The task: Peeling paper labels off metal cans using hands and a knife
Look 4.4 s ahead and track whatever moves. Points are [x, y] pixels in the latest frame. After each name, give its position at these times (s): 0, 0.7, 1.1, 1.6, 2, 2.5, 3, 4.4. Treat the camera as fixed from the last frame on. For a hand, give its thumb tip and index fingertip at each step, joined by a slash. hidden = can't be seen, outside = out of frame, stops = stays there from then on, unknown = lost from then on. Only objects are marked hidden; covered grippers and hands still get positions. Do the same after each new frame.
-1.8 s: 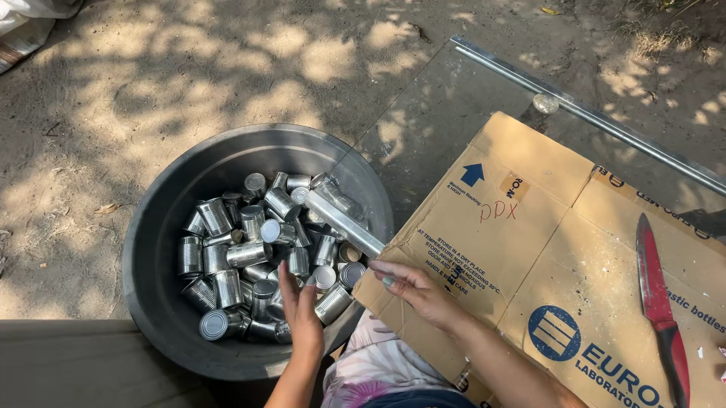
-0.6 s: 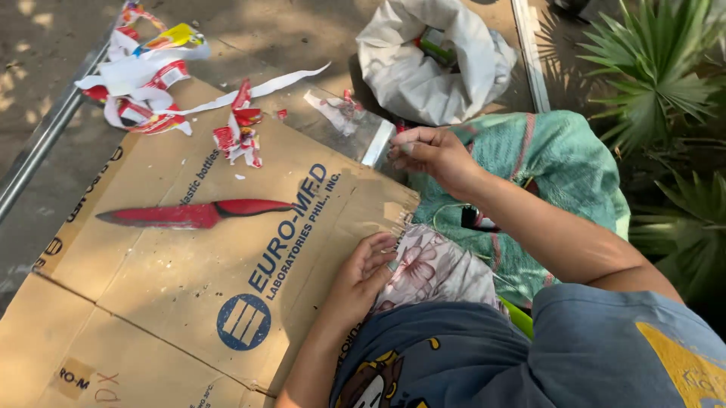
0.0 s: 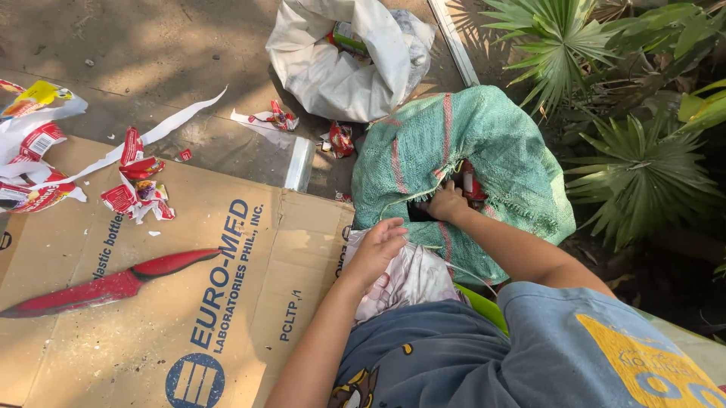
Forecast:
metal can with red paper label: [470, 186] [407, 224] [176, 317] outside [84, 396] [105, 386] [127, 386] [135, 388]
left hand: [404, 241]/[400, 219] [382, 224]/[395, 223] [181, 334]/[151, 307] [108, 392]/outside [131, 383]/outside [140, 382]/[48, 399] [137, 386]/[80, 391] [140, 388]/[84, 387]
right hand: [420, 204]/[438, 191] [422, 246]/[399, 211] [217, 343]/[140, 337] outside [90, 395]/[61, 395] [105, 371]/[74, 353] [113, 368]/[81, 357] [112, 361]/[107, 354]

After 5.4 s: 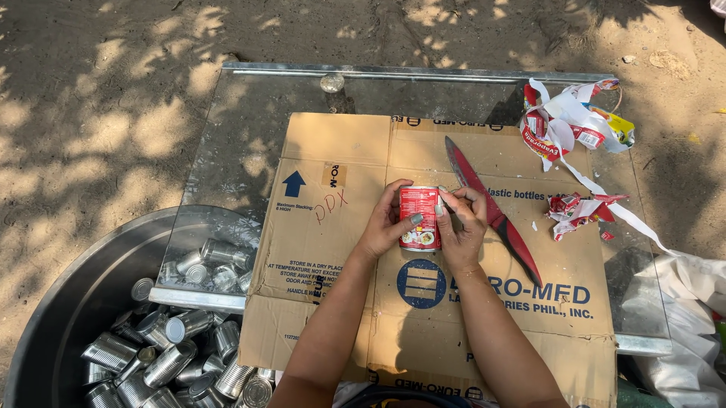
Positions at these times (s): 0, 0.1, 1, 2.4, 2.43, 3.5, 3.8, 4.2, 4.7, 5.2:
right hand: [440, 207]/[441, 190] [440, 207]/[441, 192] [440, 208]/[447, 195] [437, 211]/[443, 198] [437, 212]/[444, 198] [436, 212]/[441, 194] [437, 212]/[443, 195] [438, 213]/[443, 198] [435, 215]/[438, 213] [434, 214]/[433, 193]

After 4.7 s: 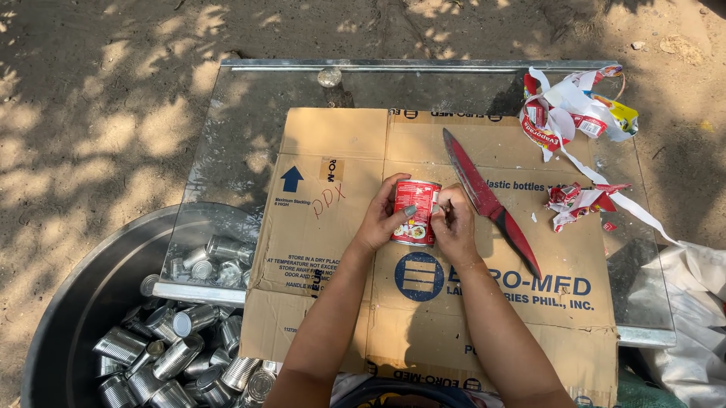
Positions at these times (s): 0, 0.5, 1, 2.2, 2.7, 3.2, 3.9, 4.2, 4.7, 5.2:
right hand: [435, 210]/[437, 207] [434, 208]/[432, 188] [430, 198]/[437, 207] [437, 204]/[441, 185] [442, 198]/[441, 188] [449, 192]/[449, 197] [444, 195]/[447, 198] [449, 192]/[447, 198] [453, 191]/[449, 200] [440, 194]/[444, 196]

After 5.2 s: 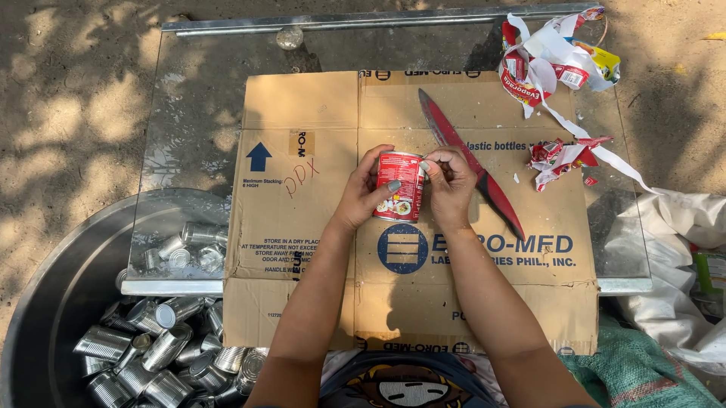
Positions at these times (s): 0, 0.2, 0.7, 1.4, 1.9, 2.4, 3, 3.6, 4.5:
left hand: [396, 188]/[391, 149] [398, 191]/[393, 152] [396, 190]/[392, 151] [396, 190]/[392, 151] [395, 189]/[389, 147] [404, 203]/[394, 145] [404, 200]/[394, 146] [377, 173]/[374, 152] [399, 197]/[393, 146]
right hand: [422, 160]/[425, 161] [427, 158]/[425, 165] [431, 158]/[429, 165] [429, 159]/[427, 165] [436, 157]/[434, 153] [424, 167]/[418, 159] [427, 168]/[414, 159] [421, 165]/[420, 154] [433, 156]/[439, 159]

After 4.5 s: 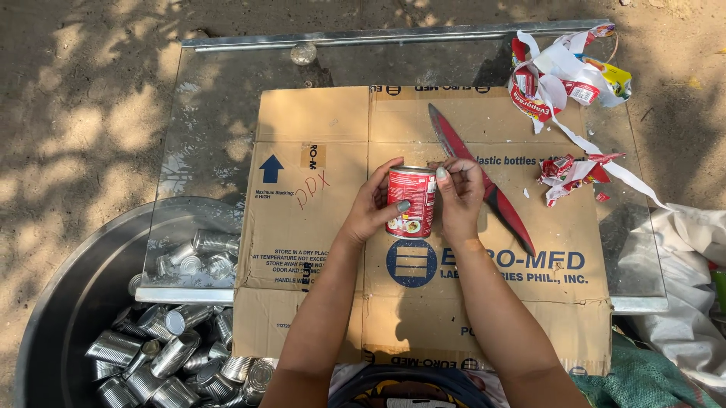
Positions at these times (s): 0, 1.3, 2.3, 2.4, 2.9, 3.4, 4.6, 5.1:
left hand: [408, 210]/[403, 160] [421, 215]/[409, 167] [418, 215]/[403, 165] [419, 217]/[403, 166] [419, 221]/[409, 172] [426, 219]/[412, 187] [419, 217]/[409, 179] [415, 215]/[406, 179]
right hand: [442, 170]/[449, 174] [443, 174]/[443, 185] [439, 176]/[438, 185] [431, 177]/[437, 181] stops

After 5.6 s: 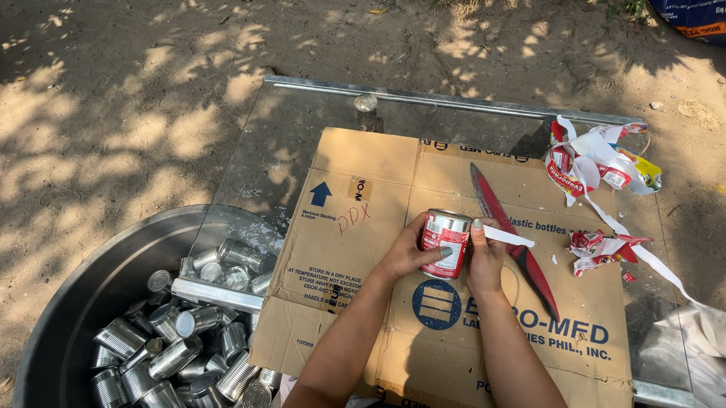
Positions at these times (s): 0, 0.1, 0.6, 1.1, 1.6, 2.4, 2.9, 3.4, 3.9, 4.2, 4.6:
left hand: [446, 258]/[443, 223] [445, 258]/[442, 223] [444, 258]/[442, 226] [443, 248]/[433, 205] [450, 257]/[441, 226] [445, 254]/[441, 223] [444, 251]/[441, 221] [448, 252]/[444, 229] [441, 248]/[439, 224] [443, 255]/[436, 219] [437, 248]/[432, 219]

